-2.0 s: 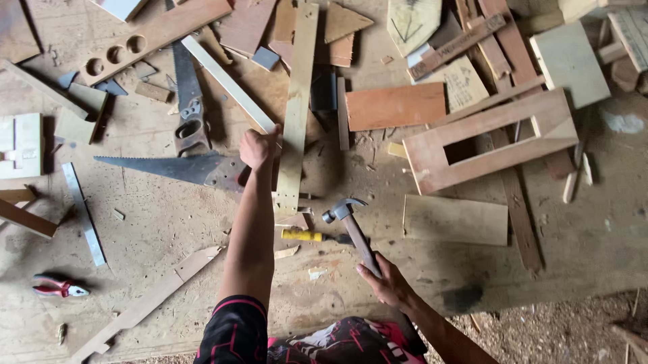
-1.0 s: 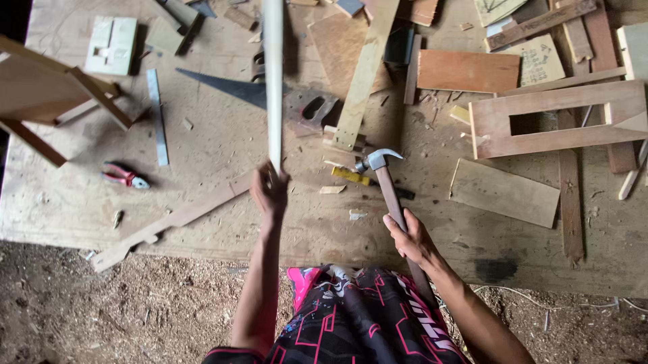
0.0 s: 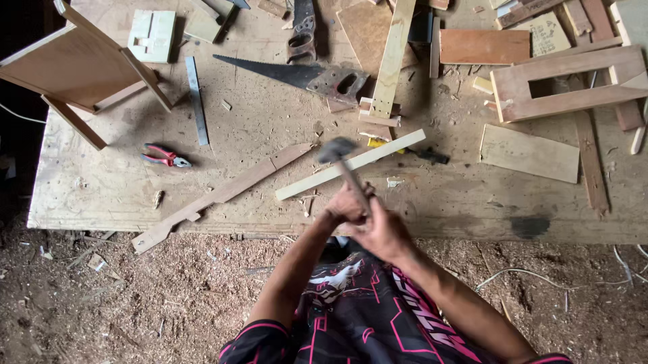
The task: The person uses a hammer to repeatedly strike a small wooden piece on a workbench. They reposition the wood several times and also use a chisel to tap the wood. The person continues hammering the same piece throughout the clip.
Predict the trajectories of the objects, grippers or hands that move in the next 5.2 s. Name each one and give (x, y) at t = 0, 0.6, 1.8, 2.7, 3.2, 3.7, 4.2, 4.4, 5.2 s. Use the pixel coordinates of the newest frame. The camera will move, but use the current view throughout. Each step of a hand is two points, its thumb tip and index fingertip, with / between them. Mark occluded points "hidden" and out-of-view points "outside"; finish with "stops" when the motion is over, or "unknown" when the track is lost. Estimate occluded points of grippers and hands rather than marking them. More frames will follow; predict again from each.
claw hammer with wooden handle: (351, 180) (268, 217) (353, 186) (346, 180) (317, 188) (309, 194) (299, 201) (298, 208) (294, 200)
thin pale wooden strip: (351, 164) (351, 164) (285, 197) (332, 169) (332, 166) (335, 167) (338, 166) (335, 166) (332, 168)
left hand: (377, 217)/(384, 198) (370, 226)/(365, 203) (256, 205)/(253, 207) (266, 203)/(261, 196) (269, 199)/(264, 195) (275, 203)/(270, 198) stops
right hand: (348, 227)/(364, 205) (296, 258)/(299, 221) (355, 214)/(368, 210) (348, 209)/(361, 204) (325, 214)/(340, 209) (319, 219)/(332, 212) (316, 212)/(322, 211) (315, 214)/(321, 210) (311, 214)/(313, 206)

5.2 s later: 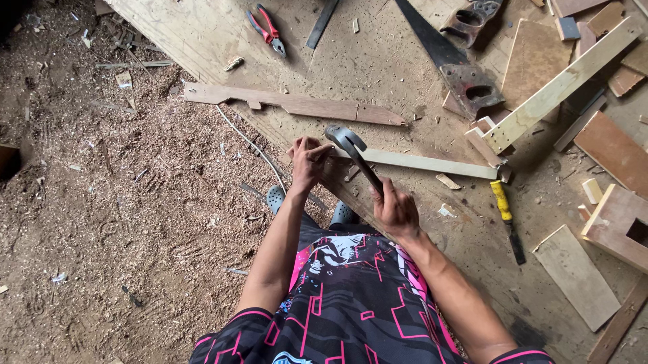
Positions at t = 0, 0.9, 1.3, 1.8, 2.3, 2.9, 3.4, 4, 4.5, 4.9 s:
claw hammer with wooden handle: (364, 167) (401, 158) (416, 165) (421, 168) (421, 174) (426, 177) (429, 177) (458, 162) (418, 174) (511, 171)
thin pale wooden strip: (407, 161) (413, 165) (360, 137) (324, 119) (312, 150) (315, 147) stops
left hand: (330, 155)/(331, 146) (389, 177)/(382, 147) (353, 117)/(337, 113) (340, 121)/(333, 98) (331, 148)/(345, 130) (342, 146)/(351, 139) (351, 152)/(354, 136) (350, 150)/(352, 132) stops
right hand: (374, 191)/(375, 185) (401, 187)/(404, 182) (418, 195)/(421, 188) (420, 195)/(422, 198) (418, 198)/(421, 204) (423, 200)/(424, 206) (427, 202)/(430, 208) (450, 191)/(446, 193) (414, 195)/(415, 200) (480, 196)/(476, 194)

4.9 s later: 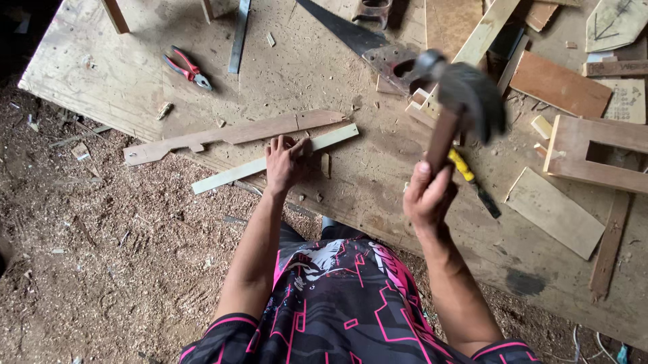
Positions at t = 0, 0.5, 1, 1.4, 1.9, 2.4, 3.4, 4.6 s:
claw hammer with wooden handle: (446, 131) (402, 152) (388, 149) (374, 141) (375, 146) (385, 138) (402, 125) (373, 142)
right hand: (425, 162)/(422, 162) (403, 178)/(407, 181) (391, 174)/(392, 173) (381, 162)/(382, 166) (380, 168)/(382, 171) (387, 163)/(392, 166) (392, 158)/(394, 155) (375, 167)/(377, 170)

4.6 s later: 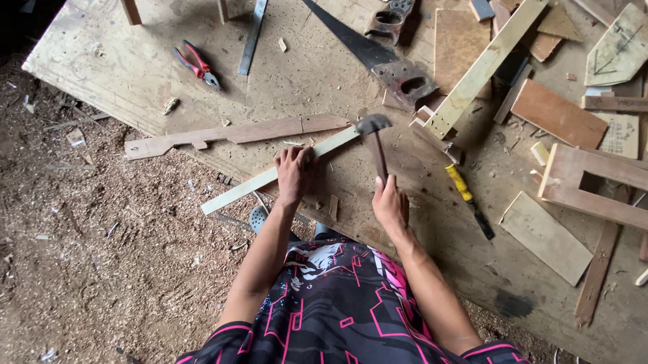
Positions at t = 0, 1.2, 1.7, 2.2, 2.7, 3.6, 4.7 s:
claw hammer with wooden handle: (379, 155) (384, 147) (468, 152) (364, 158) (437, 143) (390, 148) (391, 174)
thin pale wooden strip: (282, 170) (281, 166) (281, 171) (281, 169) (282, 169) (284, 170) (300, 191)
left hand: (317, 159)/(308, 146) (315, 159)/(307, 143) (315, 161)/(306, 145) (312, 161)/(307, 143) (312, 161)/(307, 143) (309, 163)/(308, 143) (326, 166)/(316, 159)
right hand: (379, 179)/(381, 182) (383, 174)/(389, 176) (421, 170)/(428, 162) (368, 183)/(374, 184) (409, 168)/(414, 161) (384, 176)/(390, 173) (391, 207)/(396, 203)

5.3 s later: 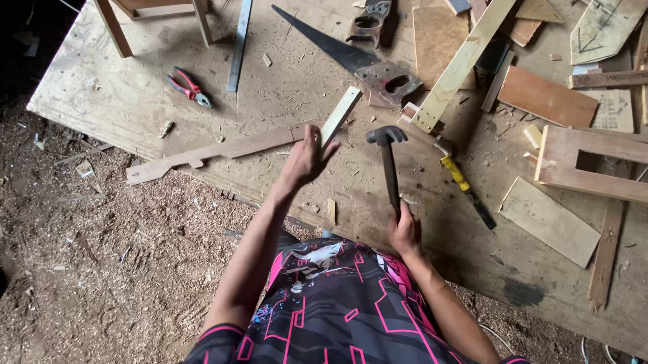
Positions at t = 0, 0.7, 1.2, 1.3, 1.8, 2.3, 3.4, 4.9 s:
claw hammer with wooden handle: (390, 170) (374, 172) (375, 169) (374, 171) (375, 169) (376, 171) (376, 175) (376, 178)
thin pale wooden strip: (309, 157) (274, 176) (274, 174) (275, 174) (274, 172) (274, 172) (274, 175) (277, 179)
left hand: (332, 148)/(316, 140) (315, 171)/(319, 159) (316, 171)/(319, 158) (314, 172)/(320, 159) (309, 175)/(318, 153) (316, 172)/(318, 155) (312, 175)/(317, 155) (312, 176)/(322, 157)
right hand: (391, 208)/(394, 202) (385, 203)/(390, 192) (387, 202)/(393, 190) (386, 201)/(391, 189) (387, 201)/(392, 189) (389, 201)/(395, 188) stops

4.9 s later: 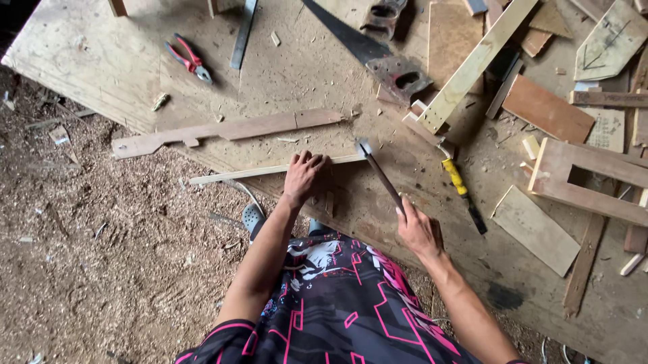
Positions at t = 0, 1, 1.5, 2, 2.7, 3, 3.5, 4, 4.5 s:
claw hammer with wooden handle: (382, 177) (386, 165) (392, 163) (390, 165) (391, 167) (390, 173) (386, 169) (376, 180) (379, 179)
thin pale wooden strip: (278, 169) (279, 164) (276, 163) (277, 161) (273, 156) (263, 154) (256, 151) (252, 137) (255, 134)
left hand: (314, 169)/(327, 150) (315, 174)/(328, 155) (309, 162)/(319, 146) (294, 163)/(282, 169) (211, 157)/(203, 173) (198, 156)/(199, 163) (172, 139)/(146, 130) (177, 100)/(159, 98) (188, 93)/(154, 93)

